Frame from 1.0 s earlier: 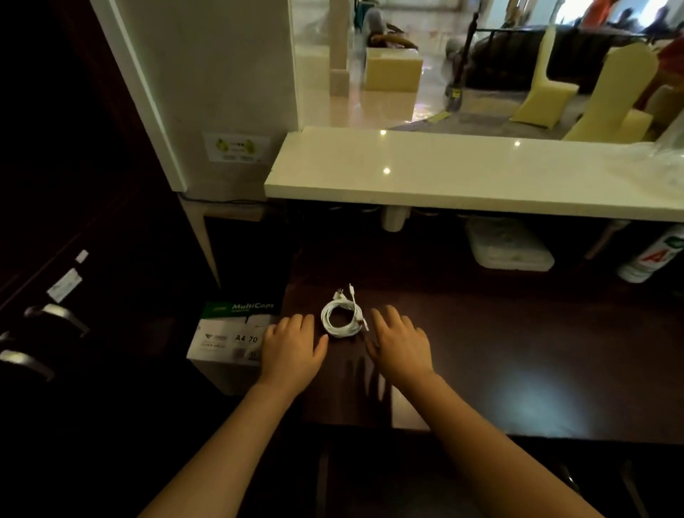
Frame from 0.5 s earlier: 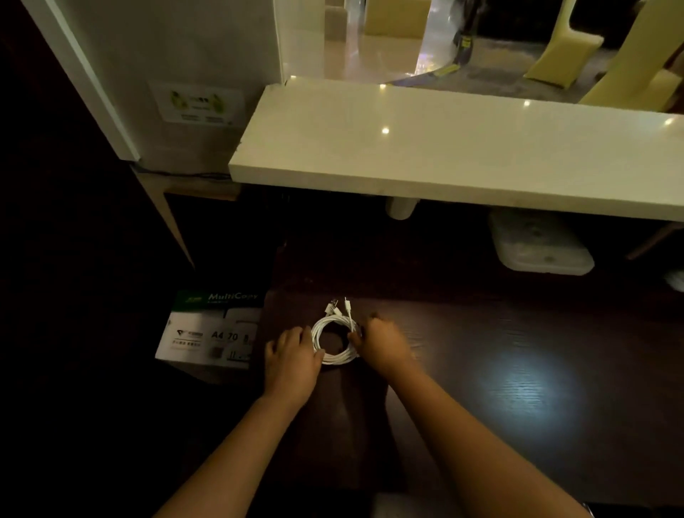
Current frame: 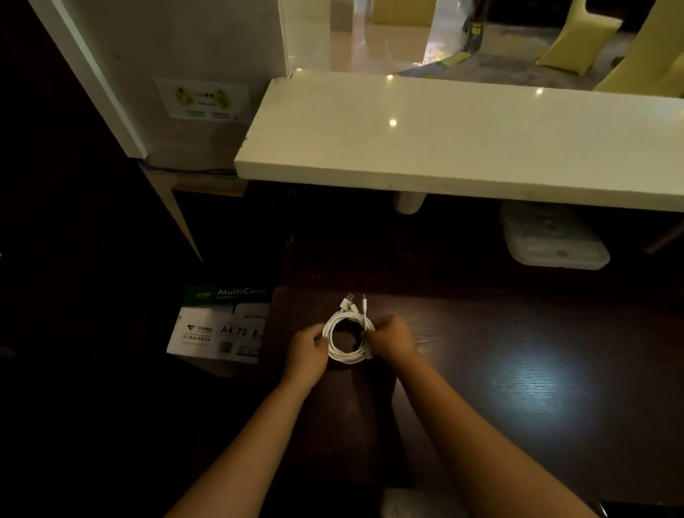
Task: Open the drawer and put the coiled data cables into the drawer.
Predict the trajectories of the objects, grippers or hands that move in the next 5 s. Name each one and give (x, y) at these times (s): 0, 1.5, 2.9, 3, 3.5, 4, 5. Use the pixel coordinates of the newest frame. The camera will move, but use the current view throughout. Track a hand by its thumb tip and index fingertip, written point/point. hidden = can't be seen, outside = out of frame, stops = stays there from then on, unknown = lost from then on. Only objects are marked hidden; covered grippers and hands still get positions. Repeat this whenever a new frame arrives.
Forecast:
coiled white data cables: (348, 334) outside outside outside outside outside hidden
dark wooden drawer with metal handle: outside outside outside outside outside outside (505, 508)
left hand: (324, 338)/(332, 327) outside outside/(368, 513) outside outside outside outside/(390, 512)
right hand: (363, 336)/(360, 335) outside outside/(427, 501) outside/(427, 514) outside outside outside/(460, 515)

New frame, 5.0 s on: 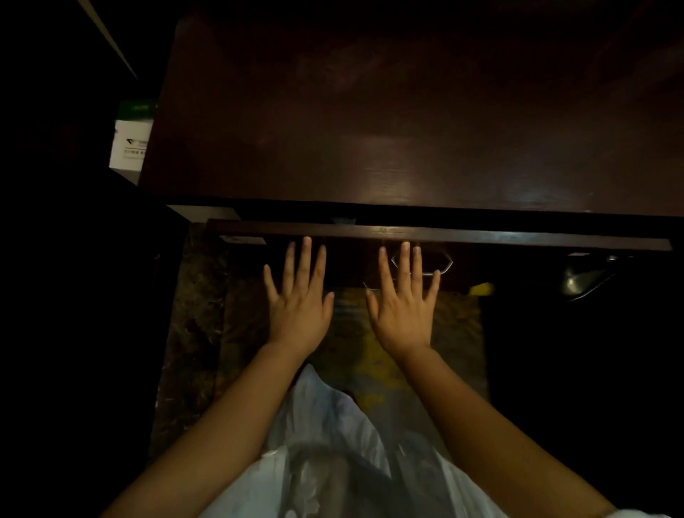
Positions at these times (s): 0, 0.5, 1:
dark wooden drawer with metal handle: (433, 239) (425, 223) (431, 219)
left hand: (330, 296)/(317, 246) (334, 257)/(315, 215) (326, 251)/(314, 208)
right hand: (368, 290)/(388, 250) (366, 255)/(388, 219) (362, 255)/(380, 217)

